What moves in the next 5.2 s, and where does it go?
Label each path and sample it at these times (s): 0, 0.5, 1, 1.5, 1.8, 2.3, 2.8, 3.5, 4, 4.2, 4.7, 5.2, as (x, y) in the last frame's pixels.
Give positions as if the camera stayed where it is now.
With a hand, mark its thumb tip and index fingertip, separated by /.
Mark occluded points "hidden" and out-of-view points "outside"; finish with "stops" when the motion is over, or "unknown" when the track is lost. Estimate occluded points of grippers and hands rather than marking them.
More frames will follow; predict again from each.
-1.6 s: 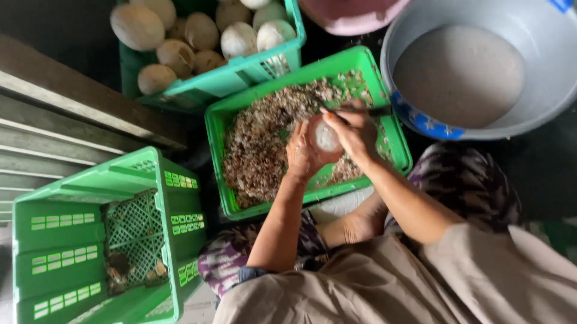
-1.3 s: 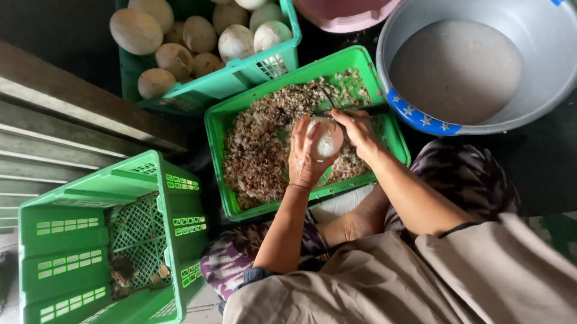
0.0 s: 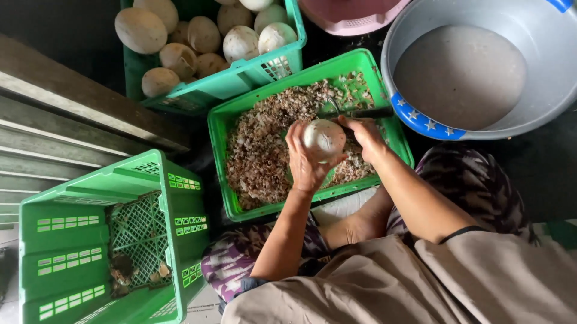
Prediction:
black-handled peeler: (346, 121) (346, 117) (309, 141) (335, 118) (333, 117) (340, 118) (347, 125) (338, 123) (350, 126) (335, 121) (348, 114) (343, 125)
left hand: (350, 156)/(308, 122) (351, 156)/(318, 120) (339, 147)/(320, 121) (352, 158)/(328, 120) (347, 162)/(326, 122) (338, 163)/(324, 125) (345, 158)/(310, 127) (346, 166)/(311, 108) (348, 165)/(315, 139) (349, 153)/(306, 118) (348, 158)/(328, 118) (346, 152)/(325, 121)
right hand: (334, 116)/(335, 120) (340, 117)/(335, 115) (312, 143)/(313, 137) (326, 120)/(327, 121) (327, 119)/(332, 119) (334, 117)/(333, 121) (337, 120)/(334, 123) (329, 125)/(329, 128) (344, 111)/(338, 118) (331, 130)/(333, 134) (331, 117)/(335, 122) (332, 131)/(333, 135)

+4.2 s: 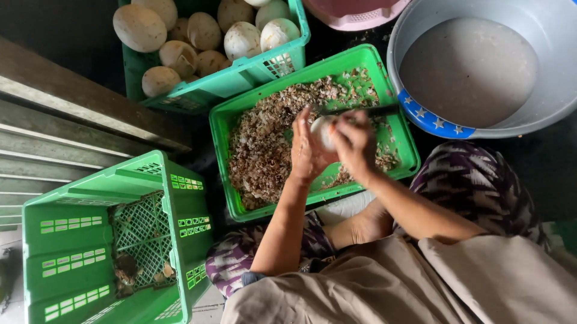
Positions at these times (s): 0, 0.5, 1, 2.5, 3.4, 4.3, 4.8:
peeled white coconut: (326, 134) (333, 140) (332, 138) (328, 139) (399, 54) (458, 40) (419, 33)
black-handled peeler: (334, 117) (348, 109) (342, 121) (344, 117) (382, 143) stops
left hand: (349, 149)/(305, 115) (348, 154)/(327, 114) (347, 148)/(325, 117) (347, 155)/(318, 116) (231, 146)/(232, 131) (241, 136)/(238, 121) (243, 141)/(241, 127)
right hand: (330, 126)/(332, 129) (331, 113)/(334, 117) (332, 127)/(333, 131) (339, 123)/(338, 123) (441, 38)/(433, 19) (446, 62)/(466, 23) (451, 39)/(471, 3)

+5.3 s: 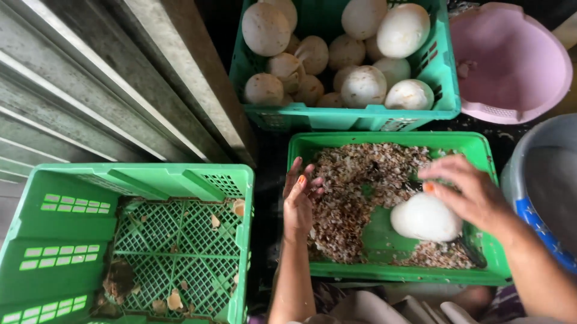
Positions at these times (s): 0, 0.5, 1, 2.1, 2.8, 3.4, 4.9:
peeled white coconut: (426, 218) (426, 218) (426, 218) (426, 218) (418, 214) (433, 99) hidden
peeled white coconut with brown specks: (312, 55) (312, 55) (304, 51) (317, 192) (308, 204) (306, 195) (400, 222)
black-handled peeler: (469, 249) (469, 249) (469, 249) (469, 249) (469, 249) (469, 249) (454, 214)
left hand: (300, 180)/(298, 161) (281, 178)/(279, 160) (278, 182)/(275, 161) (278, 187)/(302, 167) (276, 197)/(298, 184) (274, 193)/(298, 175) (398, 247)/(402, 201)
right hand: (430, 190)/(422, 180) (319, 66)/(305, 49) (307, 72)/(295, 36) (336, 216)/(309, 165) (412, 234)/(424, 188) (471, 87)/(424, 82) (439, 221)/(434, 198)

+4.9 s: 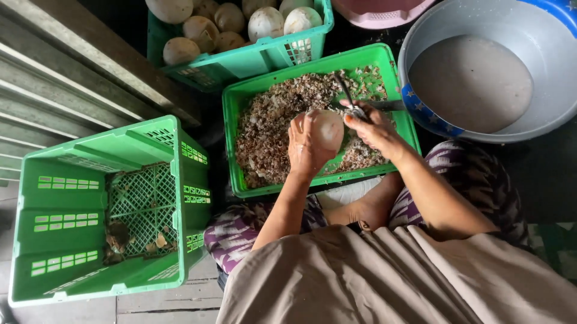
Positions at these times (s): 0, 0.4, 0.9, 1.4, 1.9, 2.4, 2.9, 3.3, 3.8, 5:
black-handled peeler: (352, 105) (341, 110) (346, 120) (365, 118) (344, 114) (344, 107) (345, 109) (347, 108) (351, 104) (347, 107)
left hand: (333, 155)/(317, 112) (337, 147)/(319, 106) (334, 149)/(315, 118) (337, 151)/(323, 115) (348, 150)/(321, 115) (344, 150)/(326, 116) (346, 157)/(322, 115) (348, 150)/(320, 107) (346, 162)/(322, 117) (340, 156)/(323, 112)
right hand: (343, 116)/(342, 100) (331, 117)/(327, 113) (338, 118)/(335, 120) (360, 111)/(357, 113) (330, 124)/(328, 127) (339, 111)/(334, 107) (331, 117)/(333, 117) (330, 120)/(330, 122) (343, 113)/(339, 108) (341, 112)/(338, 113)

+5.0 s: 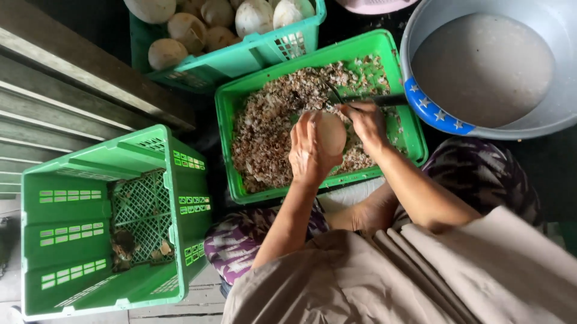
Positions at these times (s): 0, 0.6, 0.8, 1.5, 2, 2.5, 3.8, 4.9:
black-handled peeler: (343, 103) (356, 110) (347, 120) (354, 104) (353, 110) (349, 111) (314, 119) (357, 102)
left hand: (340, 153)/(319, 108) (348, 155)/(329, 111) (346, 149)/(320, 111) (350, 145)/(322, 110) (345, 151)/(315, 127) (346, 147)/(303, 115) (349, 148)/(316, 117) (359, 147)/(314, 101)
right hand: (339, 107)/(336, 108) (353, 107)/(350, 111) (330, 123)/(328, 119) (347, 104)/(340, 102) (349, 98)/(346, 101) (345, 101)/(342, 100) (322, 125)/(323, 121) (353, 104)/(351, 111)

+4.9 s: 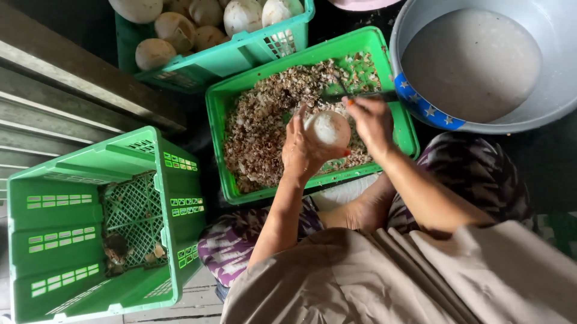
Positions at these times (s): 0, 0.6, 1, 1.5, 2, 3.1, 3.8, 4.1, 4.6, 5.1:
peeled white coconut with brown specks: (327, 131) (335, 133) (328, 129) (333, 132) (329, 122) (329, 121) (333, 117) stops
black-handled peeler: (351, 102) (344, 99) (317, 128) (342, 99) (353, 102) (342, 102) (350, 94) (349, 93) (337, 105) (346, 86)
left hand: (354, 147)/(308, 102) (351, 154)/(326, 111) (338, 149)/(324, 121) (345, 152)/(322, 109) (351, 150)/(315, 106) (347, 131)/(319, 96) (353, 132)/(317, 89) (355, 135)/(329, 96) (350, 132)/(326, 98) (346, 147)/(334, 98)
right hand: (346, 104)/(345, 111) (339, 106)/(342, 105) (318, 134)/(321, 128) (338, 105)/(344, 103) (344, 95)/(345, 99) (331, 107)/(332, 112) (341, 100)/(337, 94) (342, 98)/(339, 92) (332, 110)/(336, 114) (340, 88)/(334, 89)

